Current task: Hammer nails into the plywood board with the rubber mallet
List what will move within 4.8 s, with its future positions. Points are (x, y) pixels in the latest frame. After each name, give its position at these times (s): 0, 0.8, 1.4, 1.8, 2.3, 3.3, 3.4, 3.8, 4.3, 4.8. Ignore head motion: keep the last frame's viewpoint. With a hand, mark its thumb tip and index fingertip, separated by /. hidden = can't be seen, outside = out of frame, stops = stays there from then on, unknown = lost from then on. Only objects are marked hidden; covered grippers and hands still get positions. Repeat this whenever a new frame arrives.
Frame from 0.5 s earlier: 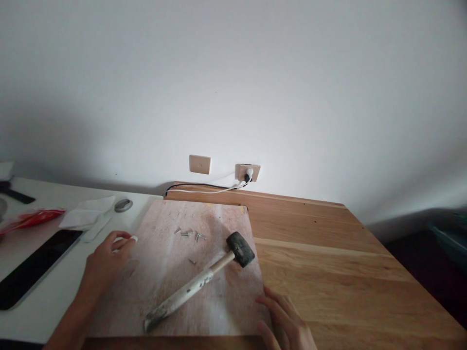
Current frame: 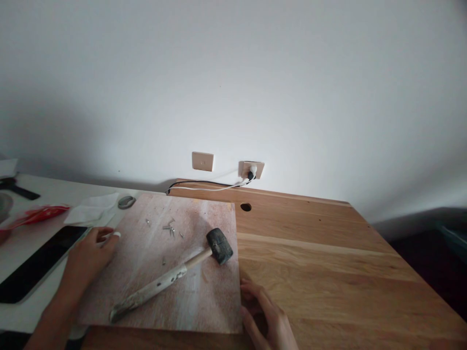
plywood board: (171, 255) (179, 258) (227, 267) (266, 278) (263, 276) stops
rubber mallet: (182, 270) (182, 270) (182, 270) (182, 270) (182, 270) (182, 270) (182, 270) (182, 270) (306, 293) (307, 291)
left hand: (115, 232)/(112, 235) (126, 234)/(122, 234) (174, 245)/(173, 241) (208, 256)/(210, 255) (270, 235)/(276, 234) (267, 238)/(270, 240) (267, 240)/(270, 242) (263, 240)/(270, 244) (266, 240)/(271, 242) (267, 237)/(271, 240)
right hand: (243, 308)/(237, 290) (251, 303)/(243, 294) (307, 295)/(300, 283) (358, 322)/(354, 316) (359, 317)/(355, 316) (348, 323)/(342, 313) (324, 319)/(318, 303) (307, 307)/(302, 284) stops

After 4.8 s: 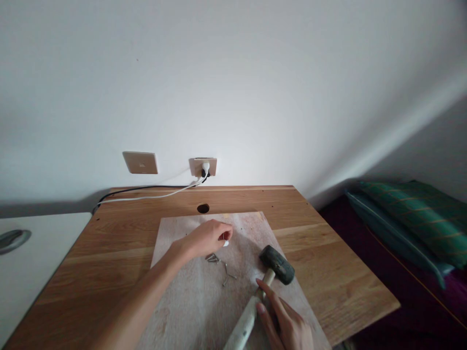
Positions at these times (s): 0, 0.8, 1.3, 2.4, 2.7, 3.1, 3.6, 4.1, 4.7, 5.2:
rubber mallet: (258, 297) (265, 305) (265, 305) (264, 305) (265, 305) (265, 314) stops
small steel nail: (228, 237) (228, 234) (230, 231) (230, 227) (227, 221) (223, 220) (220, 225) (222, 225) stops
left hand: (222, 242)/(226, 246) (227, 238)/(230, 240) (230, 236)/(231, 238) (231, 232)/(230, 232) (225, 226)/(229, 224) (221, 224)/(228, 218) (218, 226)/(224, 222) (219, 227)/(225, 223) stops
right hand: (261, 306)/(255, 283) (265, 303)/(260, 294) (263, 302)/(257, 290) (264, 302)/(257, 290) (265, 303)/(257, 292) (267, 304)/(258, 293) (266, 304)/(258, 294) stops

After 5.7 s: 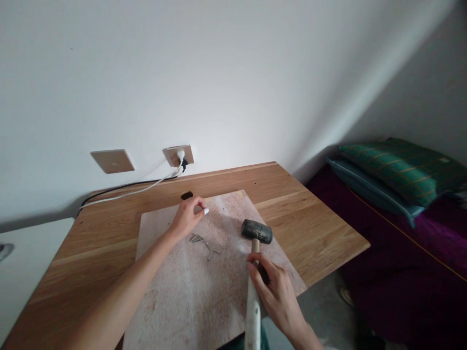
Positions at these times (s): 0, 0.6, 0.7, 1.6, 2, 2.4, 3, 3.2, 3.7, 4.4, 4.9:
rubber mallet: (254, 274) (272, 276) (269, 279) (269, 232) (265, 230) (263, 232) (262, 232) (262, 233) (261, 231) (261, 232) (263, 236)
small steel nail: (204, 207) (231, 202) stops
left hand: (205, 210)/(203, 210) (228, 206)/(234, 203) (230, 206)/(237, 203) (232, 207)/(235, 205) (233, 207)/(236, 207) (230, 207)/(237, 198) stops
right hand: (250, 265)/(245, 267) (270, 274)/(258, 260) (268, 280)/(254, 269) (260, 232)/(264, 235) (258, 233)/(264, 242) (255, 234)/(259, 240) (256, 234)/(259, 241) (255, 235)/(258, 241) (255, 234)/(258, 240) (253, 236)/(255, 240) (256, 239)/(257, 241)

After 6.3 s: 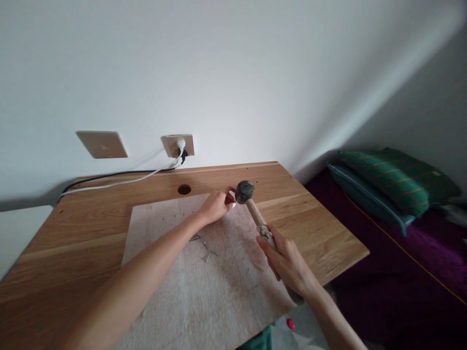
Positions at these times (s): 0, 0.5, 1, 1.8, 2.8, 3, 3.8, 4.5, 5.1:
rubber mallet: (264, 232) (267, 239) (269, 237) (270, 238) (270, 236) (267, 232) (255, 234) (254, 234) (269, 253)
left hand: (229, 204)/(238, 195) (231, 206)/(232, 199) (210, 259)/(224, 262) (220, 203)/(222, 203) (221, 205)/(224, 206) (220, 205)/(224, 205) (217, 206)/(227, 194) (218, 206)/(226, 196) (211, 258)/(217, 264)
right hand: (257, 236)/(258, 240) (261, 239)/(264, 249) (260, 238)/(264, 249) (262, 240)/(264, 250) (263, 237)/(262, 243) (260, 233)/(260, 242) (248, 237)/(249, 243) (248, 238)/(248, 241) (264, 256)/(262, 265)

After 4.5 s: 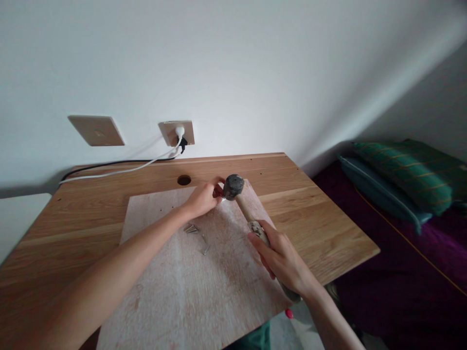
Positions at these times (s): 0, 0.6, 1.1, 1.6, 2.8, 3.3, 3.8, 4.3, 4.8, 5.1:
rubber mallet: (256, 229) (272, 249) (272, 248) (272, 249) (271, 248) (267, 238) (248, 230) (247, 229) (254, 243) (257, 251)
left hand: (218, 198)/(228, 188) (209, 252)/(215, 259) (214, 244)/(224, 250) (215, 196)/(214, 195) (212, 199)/(213, 198) (212, 200)/(217, 193) (208, 200)/(218, 189) (207, 201)/(217, 190) (207, 199)/(214, 188) (202, 242)/(206, 241)
right hand: (249, 233)/(249, 236) (265, 253)/(263, 261) (265, 252)/(263, 259) (265, 250)/(264, 258) (264, 251)/(263, 257) (259, 243)/(258, 245) (239, 233)/(240, 235) (239, 234)/(239, 236) (247, 247)/(245, 238) (252, 255)/(249, 252)

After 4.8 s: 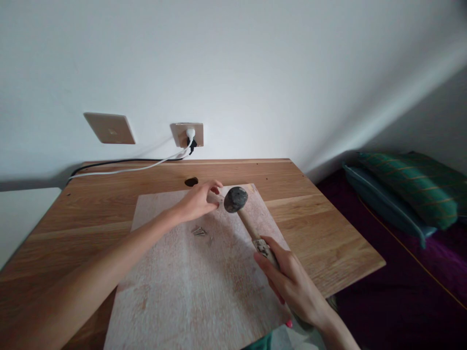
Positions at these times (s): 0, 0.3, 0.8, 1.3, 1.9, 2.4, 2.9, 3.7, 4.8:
rubber mallet: (261, 247) (264, 256) (265, 255) (266, 256) (267, 255) (266, 256) (266, 254) (245, 235) (244, 236)
left hand: (214, 201)/(221, 190) (209, 244)/(213, 243) (207, 251)/(220, 250) (220, 253)/(226, 260) (209, 200)/(212, 199) (207, 203)/(211, 202) (206, 202)/(214, 197) (204, 203)/(213, 190) (202, 203)/(214, 193)
right hand: (254, 251)/(252, 242) (260, 260)/(255, 256) (261, 259)/(257, 263) (261, 259)/(258, 263) (260, 258)/(259, 267) (261, 259)/(257, 266) (259, 258)/(256, 262) (238, 238)/(238, 243) (237, 242)/(236, 242)

